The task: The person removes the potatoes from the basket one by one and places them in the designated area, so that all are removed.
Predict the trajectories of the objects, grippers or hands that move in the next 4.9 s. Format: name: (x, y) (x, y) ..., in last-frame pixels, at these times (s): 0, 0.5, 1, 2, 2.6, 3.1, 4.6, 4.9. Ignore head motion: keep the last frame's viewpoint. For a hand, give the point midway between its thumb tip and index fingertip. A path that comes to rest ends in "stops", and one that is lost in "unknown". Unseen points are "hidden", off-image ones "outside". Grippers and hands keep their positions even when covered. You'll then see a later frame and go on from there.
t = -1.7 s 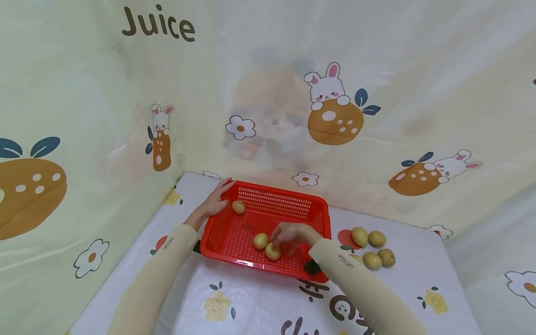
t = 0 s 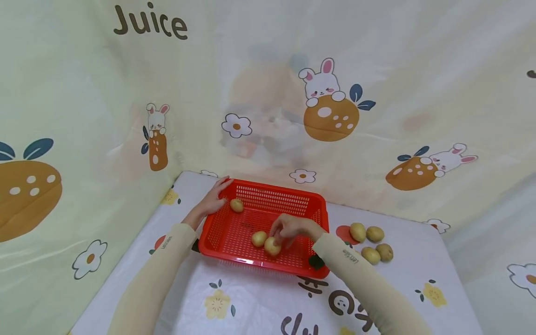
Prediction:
yellow potato: (272, 246) (282, 242) (294, 237) (342, 238) (380, 262) (384, 278) stops
right hand: (280, 238) (289, 233) (301, 229) (348, 231) (384, 254) (391, 267) (326, 210) (300, 209)

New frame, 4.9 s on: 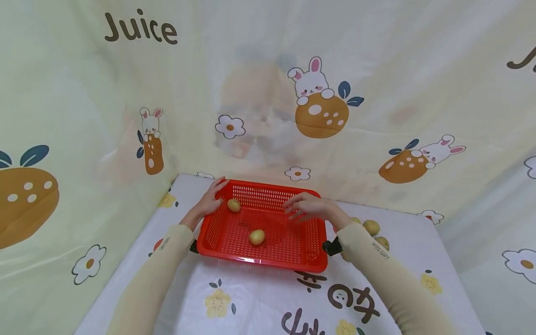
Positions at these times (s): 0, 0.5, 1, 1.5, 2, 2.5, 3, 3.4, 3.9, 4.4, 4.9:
yellow potato: (257, 237) (257, 237) (257, 237) (256, 240) (257, 239) (264, 235) (277, 227) (293, 217) (323, 220) (350, 238) (361, 254)
right hand: (295, 206) (272, 216) (266, 226) (264, 230) (265, 233) (271, 229) (284, 222) (299, 214) (329, 215) (357, 230) (367, 247)

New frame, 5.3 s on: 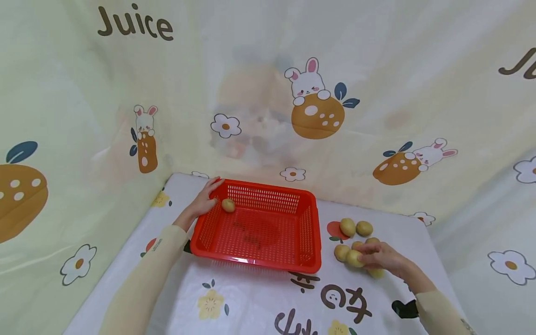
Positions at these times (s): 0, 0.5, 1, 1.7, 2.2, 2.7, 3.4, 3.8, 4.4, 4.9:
right hand: (361, 251) (359, 258) (359, 256) (347, 227) (319, 207) (291, 200) (254, 197) (244, 198) (241, 202) (241, 202)

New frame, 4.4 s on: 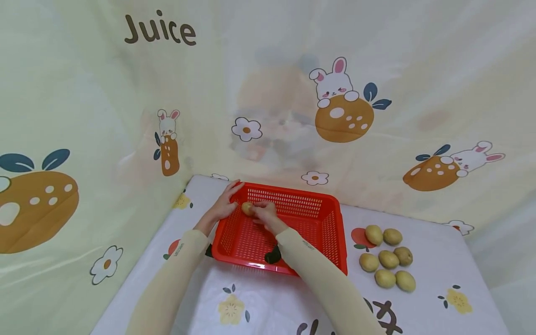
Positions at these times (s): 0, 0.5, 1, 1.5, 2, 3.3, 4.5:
yellow potato: (247, 208) (248, 209) (258, 208) (277, 213) (302, 226) (411, 279) (408, 297)
right hand: (261, 205) (261, 206) (271, 205) (291, 209) (316, 222) (418, 276) (416, 292)

